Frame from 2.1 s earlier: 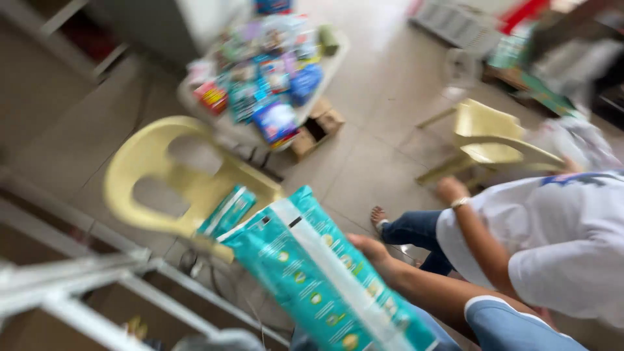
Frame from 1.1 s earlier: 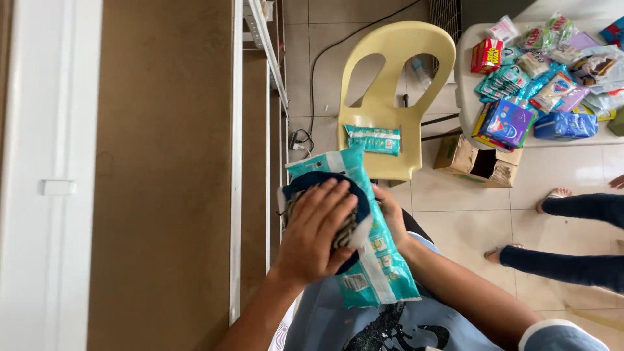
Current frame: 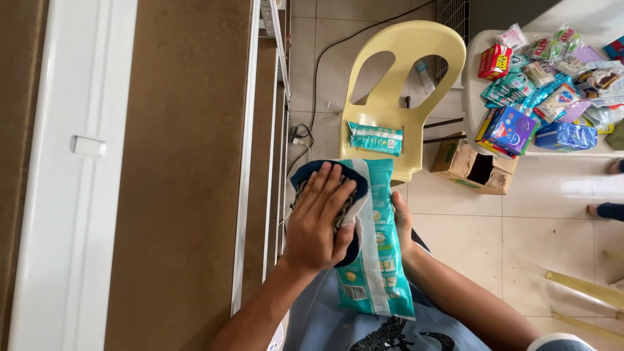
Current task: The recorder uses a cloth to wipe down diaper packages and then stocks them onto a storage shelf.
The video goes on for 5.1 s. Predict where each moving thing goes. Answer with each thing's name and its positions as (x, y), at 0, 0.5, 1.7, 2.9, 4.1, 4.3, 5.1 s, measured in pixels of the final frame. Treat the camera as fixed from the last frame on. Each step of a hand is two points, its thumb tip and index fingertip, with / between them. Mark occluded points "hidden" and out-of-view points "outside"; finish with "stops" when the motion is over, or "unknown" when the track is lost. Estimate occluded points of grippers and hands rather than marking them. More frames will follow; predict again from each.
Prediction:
large teal Pampers diaper package: (367, 237) (368, 236) (367, 246) (372, 242) (376, 251) (379, 244) (370, 258)
navy and white striped cloth: (330, 205) (340, 209) (328, 204) (351, 219) (347, 212) (341, 207) (324, 206)
left hand: (352, 221)/(352, 184) (352, 229)/(357, 189) (352, 222)/(354, 183) (390, 249)/(382, 197) (380, 230)/(373, 179) (375, 231)/(374, 182) (336, 184)/(325, 169)
right hand: (398, 191)/(354, 187) (407, 178)/(356, 174) (383, 193)/(346, 195) (391, 184)/(351, 185) (397, 184)/(353, 180) (408, 178)/(352, 170) (367, 205)/(337, 204)

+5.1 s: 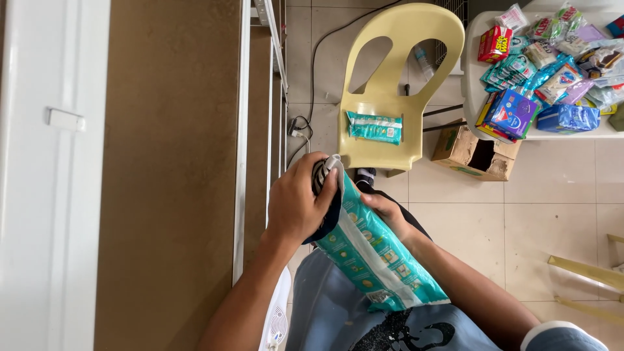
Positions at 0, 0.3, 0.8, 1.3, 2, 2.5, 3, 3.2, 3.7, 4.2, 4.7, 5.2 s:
large teal Pampers diaper package: (372, 246) (375, 235) (392, 208) (397, 213) (393, 216) (391, 214) (375, 192) (374, 189) (359, 170) (359, 164) (353, 156) (364, 160)
navy and white striped cloth: (325, 195) (306, 183) (358, 198) (355, 196) (336, 183) (341, 185) (373, 218) (343, 183) (355, 197) (349, 195) (358, 218) (356, 219)
left hand: (336, 172)/(325, 157) (312, 161)/(304, 151) (380, 230)/(379, 182) (378, 237)/(385, 188) (362, 216)/(365, 172) (366, 229)/(374, 182) (396, 263)/(408, 213) (372, 228)/(379, 182) (378, 242)/(389, 193) (375, 250)/(388, 204) (375, 256)/(387, 212) (372, 259)/(385, 215)
right hand: (368, 194)/(339, 194) (380, 202)/(346, 207) (414, 171)/(374, 167) (418, 170)/(373, 168) (409, 172)/(371, 168) (409, 168)/(374, 171) (419, 162)/(375, 167) (422, 164)/(375, 167) (426, 150)/(358, 150) (424, 153)/(361, 145) (419, 153)/(356, 143) (419, 164)/(368, 149)

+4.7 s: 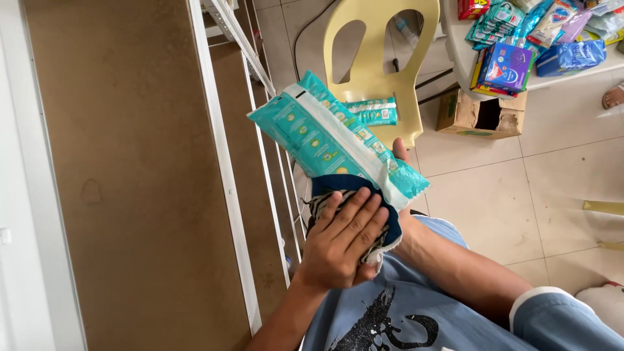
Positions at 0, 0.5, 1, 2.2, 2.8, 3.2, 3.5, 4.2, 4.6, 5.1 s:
large teal Pampers diaper package: (337, 154) (348, 156) (344, 167) (337, 178) (337, 183) (356, 201) (365, 206) (372, 220) (371, 223) (368, 226)
navy and white striped cloth: (351, 217) (348, 219) (295, 222) (362, 208) (312, 181) (347, 202) (329, 194) (337, 202) (332, 199) (319, 191)
left hand: (373, 254)/(380, 205) (370, 258)/(378, 209) (302, 235)/(317, 193) (390, 239)/(399, 200) (345, 210)/(352, 173) (370, 230)/(380, 193) (369, 227)/(377, 187) (366, 223)/(370, 183) (362, 220)/(360, 176) (359, 215)/(357, 174)
right hand: (402, 138)/(338, 140) (405, 149)/(350, 144) (401, 154)/(343, 152) (375, 177)/(345, 176) (381, 168)/(349, 173) (382, 169)/(349, 170) (402, 180)/(376, 172) (393, 186)/(351, 184) (390, 194)/(353, 192) (380, 202)/(351, 204)

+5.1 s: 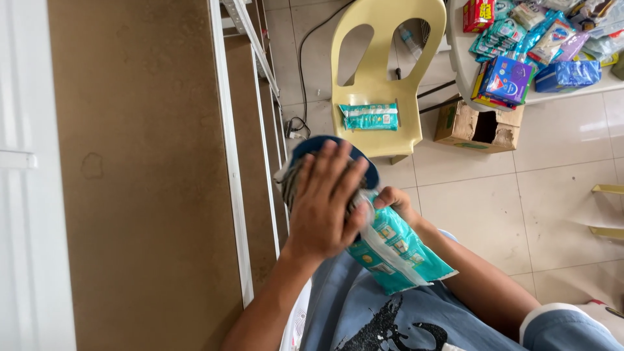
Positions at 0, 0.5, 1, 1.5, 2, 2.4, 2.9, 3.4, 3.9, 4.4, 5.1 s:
large teal Pampers diaper package: (369, 222) (371, 216) (385, 201) (384, 193) (350, 185) (349, 177) (352, 166) (372, 177) (370, 140) (344, 202) (340, 204)
navy and white striped cloth: (327, 178) (327, 180) (342, 186) (365, 197) (306, 170) (351, 183) (370, 205) (307, 181) (321, 194) (350, 209) (322, 184)
left hand: (365, 204)/(365, 163) (364, 201)/(364, 160) (367, 208)/(370, 167) (390, 226)/(404, 192) (320, 164)/(314, 131) (387, 204)/(389, 165) (413, 241)/(425, 201) (325, 176)/(314, 151) (312, 167)/(314, 160) (387, 276)/(389, 219) (354, 221)/(364, 190)
right hand: (382, 198)/(353, 200) (389, 192)/(349, 185) (410, 173)/(358, 159) (406, 163)/(367, 153) (383, 152)/(340, 168) (383, 167)/(350, 164) (386, 149)/(352, 159) (395, 151)/(355, 157) (395, 140)/(371, 134) (361, 194)/(349, 192) (345, 203)/(334, 196)

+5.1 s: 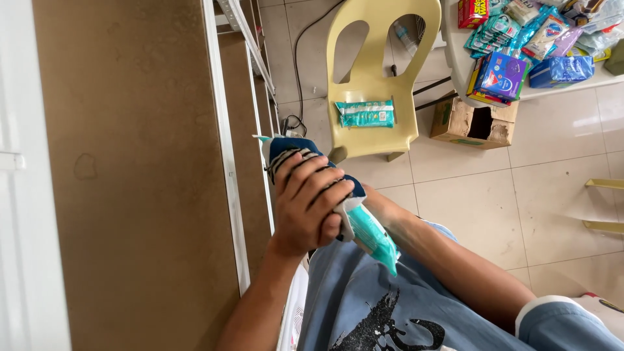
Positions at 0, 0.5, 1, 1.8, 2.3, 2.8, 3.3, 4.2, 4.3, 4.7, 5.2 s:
large teal Pampers diaper package: (333, 202) (328, 202) (334, 196) (345, 214) (364, 225) (385, 226) (369, 214) (349, 207) (346, 209) (375, 229) (379, 236)
navy and white striped cloth: (313, 182) (314, 190) (335, 196) (293, 183) (281, 183) (260, 189) (311, 183) (355, 217) (346, 209) (300, 196) (318, 206)
left hand: (346, 219)/(357, 188) (349, 226)/(359, 202) (366, 237)/(382, 208) (331, 218)/(345, 181) (323, 213)/(320, 197) (260, 192)/(272, 190) (365, 212)/(359, 184) (408, 260)/(405, 234) (400, 255)/(396, 226) (335, 204)/(327, 190) (339, 186)/(323, 193)
right hand: (339, 200)/(328, 194) (338, 193)/(322, 186) (350, 195)/(338, 194) (343, 192)/(327, 181) (352, 196)/(336, 188) (374, 197)/(361, 198) (375, 197)/(364, 201) (364, 207)/(352, 191) (364, 213)/(349, 190) (362, 202)/(348, 215) (375, 197)/(338, 201)

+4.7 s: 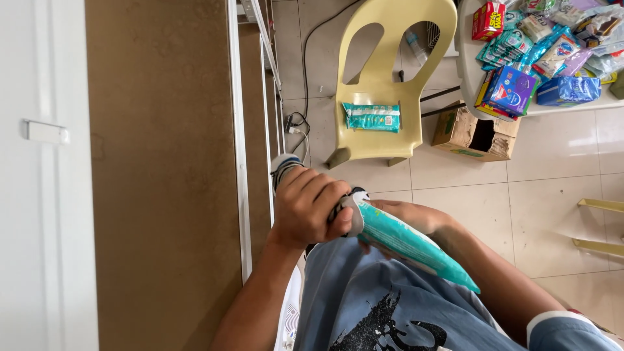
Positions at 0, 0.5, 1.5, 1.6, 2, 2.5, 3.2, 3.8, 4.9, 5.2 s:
large teal Pampers diaper package: (385, 232) (390, 239) (383, 209) (383, 207) (375, 213) (377, 215) (371, 205) (373, 204) (363, 226) (374, 218)
navy and white striped cloth: (317, 193) (331, 205) (353, 183) (356, 184) (348, 186) (351, 188) (354, 193) (348, 187) (321, 178) (293, 163)
left hand: (353, 203)/(343, 189) (355, 186)/(337, 192) (386, 213)/(378, 161) (388, 219)/(385, 170) (380, 210)/(376, 160) (383, 215)/(380, 167) (383, 207)/(378, 164) (372, 199)/(362, 155) (326, 155)/(316, 143) (292, 139)/(281, 129)
right hand: (371, 204)/(355, 216) (390, 199)/(349, 201) (410, 176)/(368, 187) (407, 181)/(368, 189) (402, 179)/(368, 178) (397, 186)/(373, 184) (412, 184)/(365, 174) (410, 188)/(365, 169) (381, 200)/(343, 199) (393, 186)/(364, 200)

